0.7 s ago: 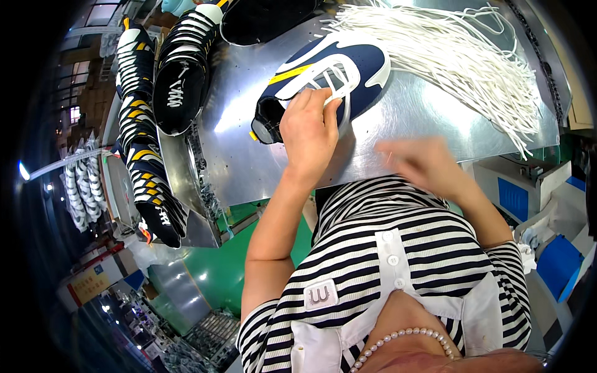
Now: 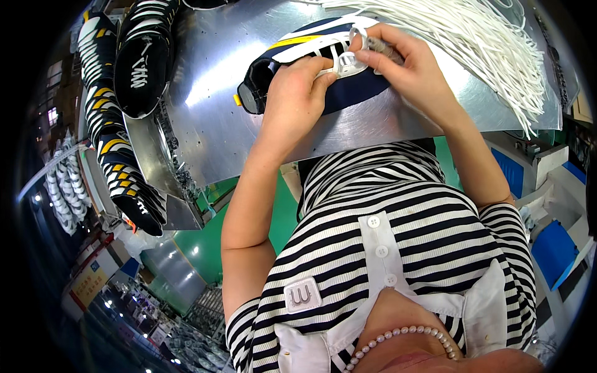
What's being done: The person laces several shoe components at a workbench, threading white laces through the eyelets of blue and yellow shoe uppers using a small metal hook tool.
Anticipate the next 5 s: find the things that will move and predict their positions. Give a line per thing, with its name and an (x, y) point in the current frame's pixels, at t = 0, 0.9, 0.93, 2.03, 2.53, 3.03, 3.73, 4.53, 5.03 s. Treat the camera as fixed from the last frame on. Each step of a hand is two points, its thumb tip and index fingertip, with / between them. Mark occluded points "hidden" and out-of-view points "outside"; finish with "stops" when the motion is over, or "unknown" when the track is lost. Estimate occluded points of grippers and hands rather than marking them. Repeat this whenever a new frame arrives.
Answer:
navy, white and yellow shoe upper: (317, 63) (323, 69) (323, 69) (314, 79) (319, 84) (326, 87) (310, 86) stops
small metal hook tool: (381, 47) (373, 84) (373, 85) hidden (346, 67) (348, 62) (351, 53) (365, 66) (372, 55)
white shoelace: (349, 58) (349, 58) (349, 58) (339, 95) (344, 98) (338, 92) (329, 81) (338, 86) (335, 84)
left hand: (332, 75)/(328, 66) (347, 81)/(329, 72) (347, 82)/(329, 73) (333, 101)/(335, 96) (335, 104)/(337, 100) (351, 109)/(349, 93) (309, 59)/(300, 55) (333, 77)/(304, 59) (318, 80)/(299, 57)
right hand: (360, 54)/(360, 49) (372, 88)/(377, 82) (373, 88)/(377, 83) (351, 83)/(338, 72) (345, 86)/(336, 75) unknown

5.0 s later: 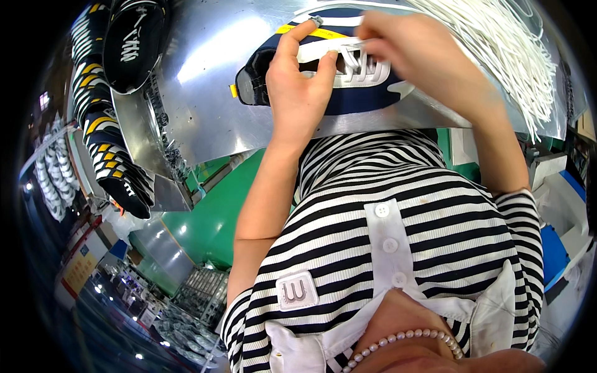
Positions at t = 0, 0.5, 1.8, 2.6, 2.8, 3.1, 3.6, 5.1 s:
navy, white and yellow shoe upper: (328, 63) (334, 60) (321, 61) (319, 59) (316, 55) (336, 68) (331, 75) (274, 49)
small metal hook tool: (400, 38) (408, 29) (373, 59) (361, 82) (374, 60) (394, 26) (380, 18) hidden
white shoelace: (356, 62) (353, 54) (336, 63) (342, 59) (338, 54) (361, 66) (345, 60) (345, 60)
left hand: (335, 55)/(317, 28) (342, 61)/(327, 26) (325, 83)/(311, 66) (339, 86)/(324, 72) (346, 92)/(334, 75) (348, 100)/(341, 81) (327, 114)/(304, 113) (205, 64)/(230, 43)
right hand: (372, 43)/(371, 33) (383, 31)/(379, 13) (345, 67)/(346, 68) (361, 87)/(367, 83) (344, 78)/(351, 77) (393, 39)/(391, 30) (378, 29)/(380, 20) (328, 25)/(312, 28)

